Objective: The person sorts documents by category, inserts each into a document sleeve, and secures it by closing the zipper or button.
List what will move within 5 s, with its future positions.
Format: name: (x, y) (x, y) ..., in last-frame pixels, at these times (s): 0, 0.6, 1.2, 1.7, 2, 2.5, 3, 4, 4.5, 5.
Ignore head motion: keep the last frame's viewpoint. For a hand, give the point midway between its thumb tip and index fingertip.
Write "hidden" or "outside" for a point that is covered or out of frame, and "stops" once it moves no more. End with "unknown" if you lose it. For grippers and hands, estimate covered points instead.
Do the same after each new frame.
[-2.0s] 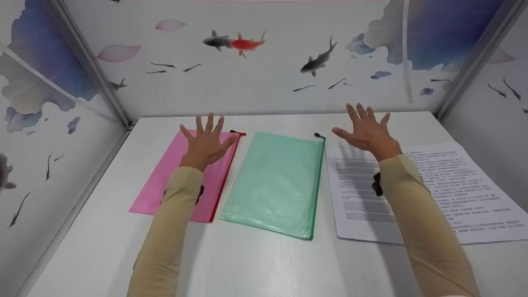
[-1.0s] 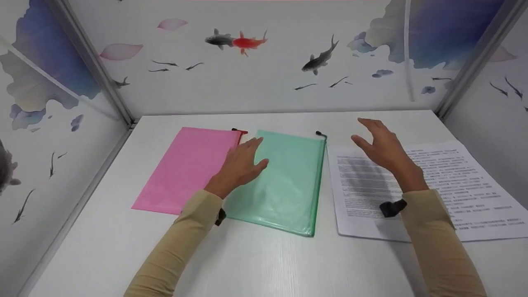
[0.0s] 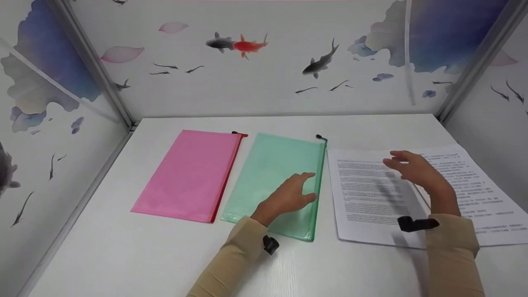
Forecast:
green zipper document sleeve: (278, 181) (278, 181) (278, 181) (277, 182) (277, 181) (276, 180) (275, 178) (270, 161) (270, 159) (268, 157)
white document with dense fine print: (370, 192) (370, 192) (370, 192) (370, 192) (370, 192) (370, 193) (371, 187) (381, 152) (376, 143) (355, 144)
left hand: (318, 185) (321, 197) (318, 207) (314, 200) (309, 195) (305, 195) (305, 195) (294, 174) stops
right hand: (389, 157) (402, 169) (406, 181) (406, 187) (406, 186) (410, 185) (413, 176) (428, 144) (425, 136) (403, 138)

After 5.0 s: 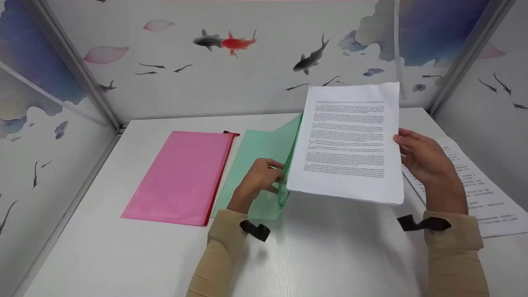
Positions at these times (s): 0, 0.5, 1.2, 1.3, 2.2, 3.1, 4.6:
green zipper document sleeve: (260, 157) (257, 156) (254, 157) (253, 157) (254, 161) (257, 168) (254, 165)
white document with dense fine print: (347, 141) (340, 147) (340, 152) (340, 151) (341, 160) (343, 158) (328, 155)
left hand: (288, 171) (289, 168) (288, 162) (288, 163) (292, 166) (300, 177) (293, 170)
right hand: (395, 133) (387, 138) (384, 140) (384, 140) (385, 146) (382, 133) (372, 139)

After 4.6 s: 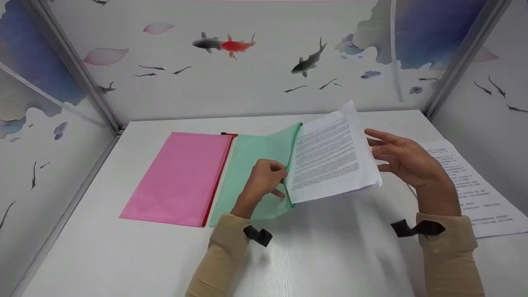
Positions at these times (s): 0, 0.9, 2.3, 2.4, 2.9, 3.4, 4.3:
white document with dense fine print: (326, 157) (310, 158) (300, 160) (299, 160) (295, 160) (294, 158) (289, 155)
right hand: (369, 141) (347, 150) (325, 155) (323, 156) (315, 160) stops

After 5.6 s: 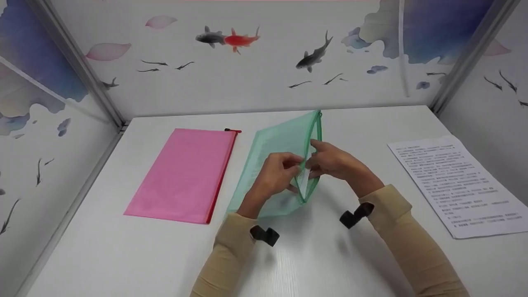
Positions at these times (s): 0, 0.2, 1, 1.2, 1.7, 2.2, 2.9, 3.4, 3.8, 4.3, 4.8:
green zipper document sleeve: (266, 160) (265, 160) (264, 160) (263, 160) (265, 160) (268, 160) (268, 160) (272, 162) (279, 164) (284, 165) (284, 164)
white document with dense fine print: (276, 151) (276, 151) (276, 150) (274, 150) (273, 152) (274, 151) (273, 151) (274, 155) (280, 160) (284, 162) (284, 162)
left hand: (305, 166) (304, 166) (302, 163) (302, 163) (300, 164) (299, 163) (299, 163) (303, 170) (308, 180) (313, 183) (319, 179)
right hand: (308, 153) (305, 154) (312, 145) (315, 144) (323, 128) (325, 113) (322, 111) (321, 117) (325, 117) stops

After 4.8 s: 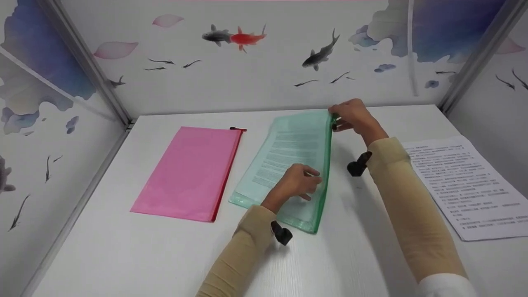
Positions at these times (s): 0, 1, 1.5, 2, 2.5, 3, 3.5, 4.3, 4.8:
left hand: (325, 178) (335, 132) (336, 131) (337, 132) (338, 137) (337, 152) (334, 171) (323, 208) (311, 231)
right hand: (333, 113) (330, 112) (331, 111) (330, 112) (330, 110) (333, 106) (335, 106) (338, 103) (339, 103)

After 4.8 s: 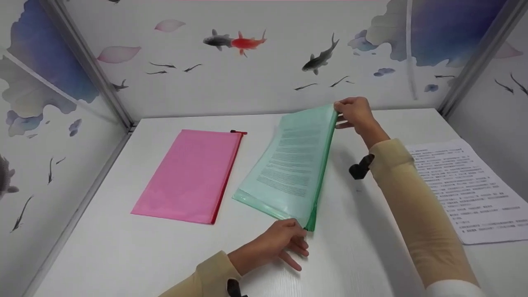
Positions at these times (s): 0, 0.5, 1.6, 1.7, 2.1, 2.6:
green zipper document sleeve: (292, 162) (294, 161) (303, 164) (304, 166) stops
white document with dense fine print: (292, 161) (294, 160) (302, 163) (303, 164) stops
left hand: (310, 234) (309, 249) (305, 242) (303, 239) (287, 223) (252, 190)
right hand: (338, 106) (341, 104) (356, 110) (357, 113) (365, 121) (397, 132)

